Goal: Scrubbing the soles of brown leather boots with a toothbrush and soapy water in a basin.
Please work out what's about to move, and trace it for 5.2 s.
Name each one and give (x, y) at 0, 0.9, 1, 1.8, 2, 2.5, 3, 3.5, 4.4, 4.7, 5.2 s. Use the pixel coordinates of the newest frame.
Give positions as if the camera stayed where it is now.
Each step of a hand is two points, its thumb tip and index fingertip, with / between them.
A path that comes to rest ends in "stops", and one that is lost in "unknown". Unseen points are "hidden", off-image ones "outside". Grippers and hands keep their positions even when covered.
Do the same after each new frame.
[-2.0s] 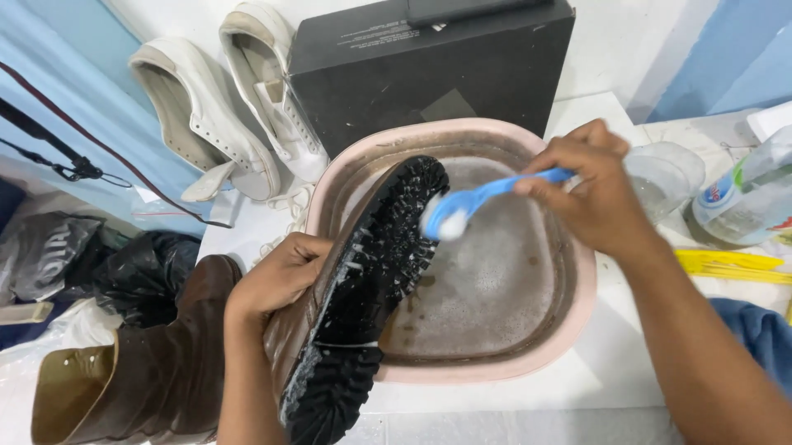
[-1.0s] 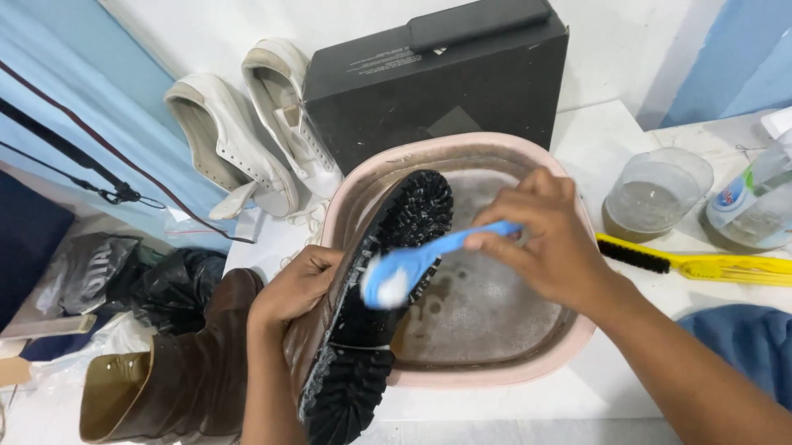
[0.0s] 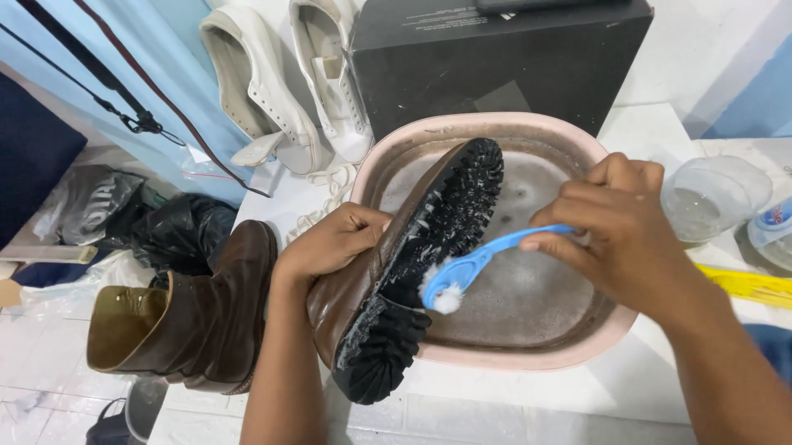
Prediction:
brown leather boot with black sole: (400, 271) (402, 267) (402, 264) (401, 258) (403, 261) (404, 262) (399, 260) stops
blue scrub brush: (505, 242) (501, 248) (478, 252) (477, 271) (450, 313) (473, 279) (473, 267) (470, 289) (504, 240) (505, 235) (479, 282)
left hand: (390, 229)/(409, 245) (390, 227)/(413, 237) (391, 227)/(415, 237) (389, 221)/(399, 237) (386, 219)/(374, 248) (388, 219)/(378, 245) (390, 220)/(379, 251) (382, 218)/(360, 250) (380, 218)/(378, 254) (380, 217)/(392, 249) (380, 219)/(398, 246)
right hand: (518, 259)/(524, 240) (521, 262)/(522, 247) (507, 264)/(509, 252) (487, 290)/(491, 278) (479, 304)/(480, 289) (488, 286)/(496, 273) (492, 277)/(493, 265) (486, 290)/(494, 275) (520, 264)/(526, 239) (519, 262)/(530, 240) (495, 287)/(503, 267)

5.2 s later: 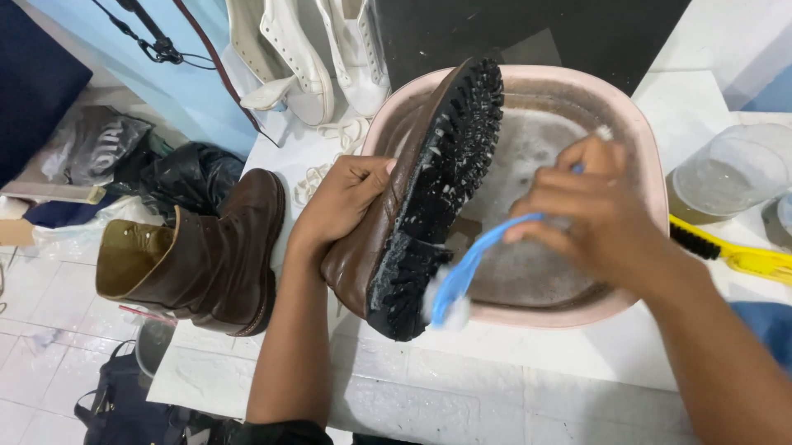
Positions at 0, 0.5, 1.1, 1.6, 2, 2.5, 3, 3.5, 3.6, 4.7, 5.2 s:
brown leather boot with black sole: (416, 204) (413, 204) (410, 207) (410, 219) (410, 227) (411, 232) (413, 250) (411, 247) stops
blue scrub brush: (495, 235) (478, 258) (548, 187) (519, 182) (572, 131) (530, 160) (508, 190) (551, 148) (507, 184) (546, 177) (537, 183)
left hand: (396, 164)/(412, 195) (394, 167)/(407, 199) (390, 166)/(407, 197) (401, 170)/(405, 210) (404, 181)/(407, 217) (410, 188)/(423, 214) (410, 200)/(427, 218) (411, 198)/(410, 229) (409, 197)/(415, 217) (405, 199)/(422, 216) (406, 200)/(428, 210)
right hand: (513, 240)/(521, 220) (505, 252)/(508, 235) (564, 201)/(574, 193) (542, 186)/(547, 181) (572, 156)/(580, 150) (562, 161)/(568, 157) (553, 168)/(561, 165) (572, 152)/(581, 161) (550, 171)/(560, 175) (572, 178)/(582, 166) (545, 198)/(561, 178)

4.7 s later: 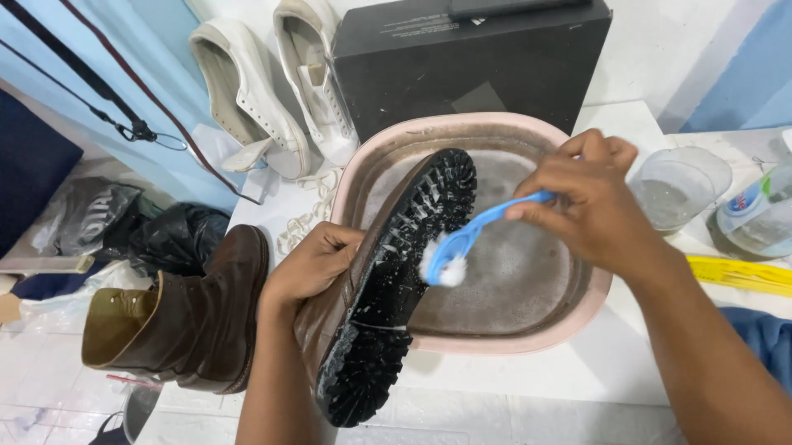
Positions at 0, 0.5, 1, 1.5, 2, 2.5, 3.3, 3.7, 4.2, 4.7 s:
brown leather boot with black sole: (380, 287) (382, 285) (385, 281) (381, 285) (379, 289) (375, 291) (378, 280) (380, 277) (382, 271) (382, 260)
blue scrub brush: (493, 214) (483, 220) (466, 227) (499, 208) (475, 230) (515, 179) (467, 228) (464, 261) (489, 219) (462, 271)
left hand: (369, 245)/(389, 259) (370, 246)/(394, 253) (372, 240)/(394, 258) (370, 242)/(387, 263) (369, 245)/(389, 260) (361, 249)/(376, 251) (366, 240)/(389, 250) (366, 242)/(381, 263) (365, 237)/(378, 261) (362, 221)/(359, 249)
right hand: (515, 213)/(522, 202) (491, 234)/(503, 214) (473, 233)/(487, 219) (506, 217)/(517, 208) (499, 211)/(504, 206) (523, 179)/(528, 182) (475, 247)/(486, 229) (477, 268)/(486, 261) (497, 231)/(507, 222) (476, 259)/(484, 256)

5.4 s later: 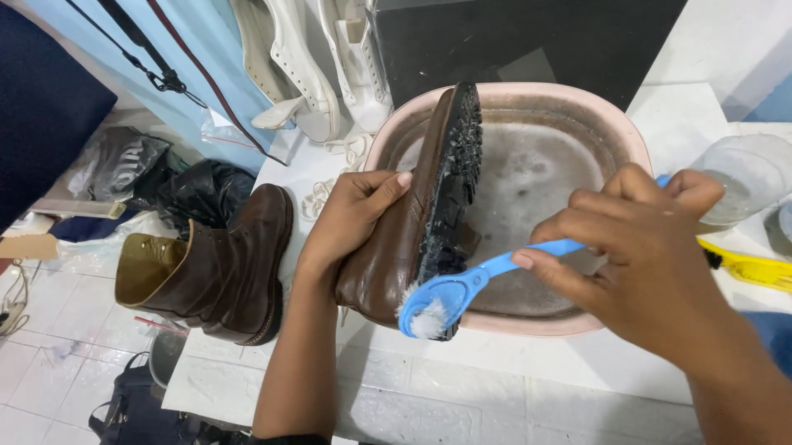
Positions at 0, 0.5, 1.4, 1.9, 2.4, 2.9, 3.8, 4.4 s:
brown leather boot with black sole: (415, 216) (416, 212) (417, 213) (418, 212) (417, 215) (422, 233) (422, 253) (422, 246)
blue scrub brush: (501, 263) (512, 276) (507, 234) (524, 212) (565, 181) (582, 209) (572, 147) (569, 172)
left hand: (408, 174)/(408, 207) (406, 174)/(411, 207) (400, 178)/(412, 203) (402, 178)/(404, 210) (397, 176)/(397, 212) (412, 185)/(403, 212) (421, 202)/(423, 225) (421, 200)/(430, 220)
right hand: (519, 257)/(543, 261) (513, 264)/(531, 257) (509, 240)/(521, 236) (529, 226)/(540, 214) (581, 174)/(607, 173) (602, 207)/(601, 205) (587, 152)/(590, 155) (591, 170)/(596, 170)

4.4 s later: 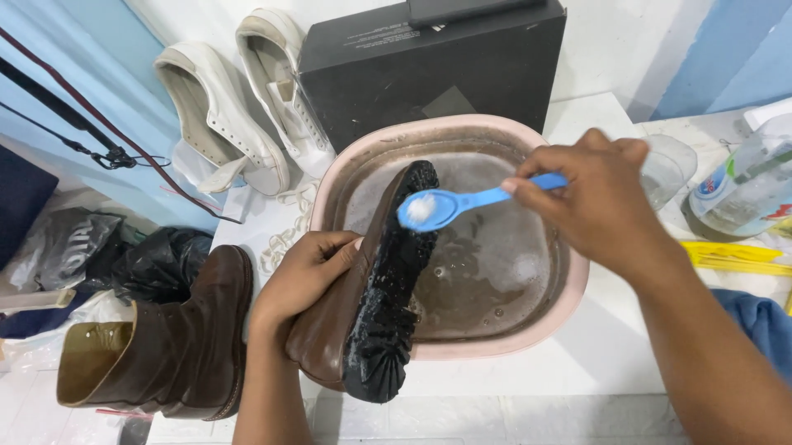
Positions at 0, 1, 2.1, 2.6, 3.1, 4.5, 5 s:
blue scrub brush: (488, 197) (465, 192) (470, 187) (515, 160) (500, 237) (499, 155) (505, 236)
right hand: (505, 192)/(511, 191) (493, 180)/(496, 185) (502, 173)/(500, 177) (540, 159)/(542, 165) (518, 224)/(523, 233) (524, 152)/(531, 156) (526, 215)/(534, 225)

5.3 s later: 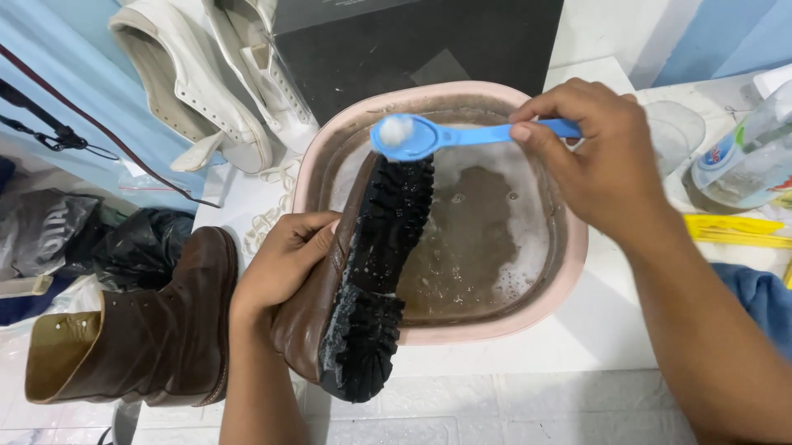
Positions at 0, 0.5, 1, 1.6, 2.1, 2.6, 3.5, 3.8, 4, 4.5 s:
brown leather boot with black sole: (358, 266) (357, 270) (358, 264) (358, 266) (351, 271) (354, 270) (349, 267) (347, 275) (345, 279) (348, 281)
blue scrub brush: (479, 135) (485, 127) (514, 211) (475, 145) (486, 134) (496, 127) (531, 178) (483, 61) (482, 70) (523, 67)
left hand: (343, 222)/(368, 228) (341, 224)/(366, 229) (337, 218)/(348, 245) (328, 221)/(343, 254) (322, 226)/(345, 252) (326, 222)/(329, 261) (324, 224)/(350, 244) (321, 234)/(350, 244) (318, 233)/(342, 250) (321, 235)/(344, 256)
right hand: (516, 124)/(517, 127) (523, 119)/(526, 126) (542, 192)/(547, 206) (512, 129)/(509, 124) (518, 129)/(517, 121) (520, 123)/(521, 123) (547, 180)/(562, 169) (506, 56)/(520, 41) (507, 50)/(515, 38) (549, 49)/(557, 51)

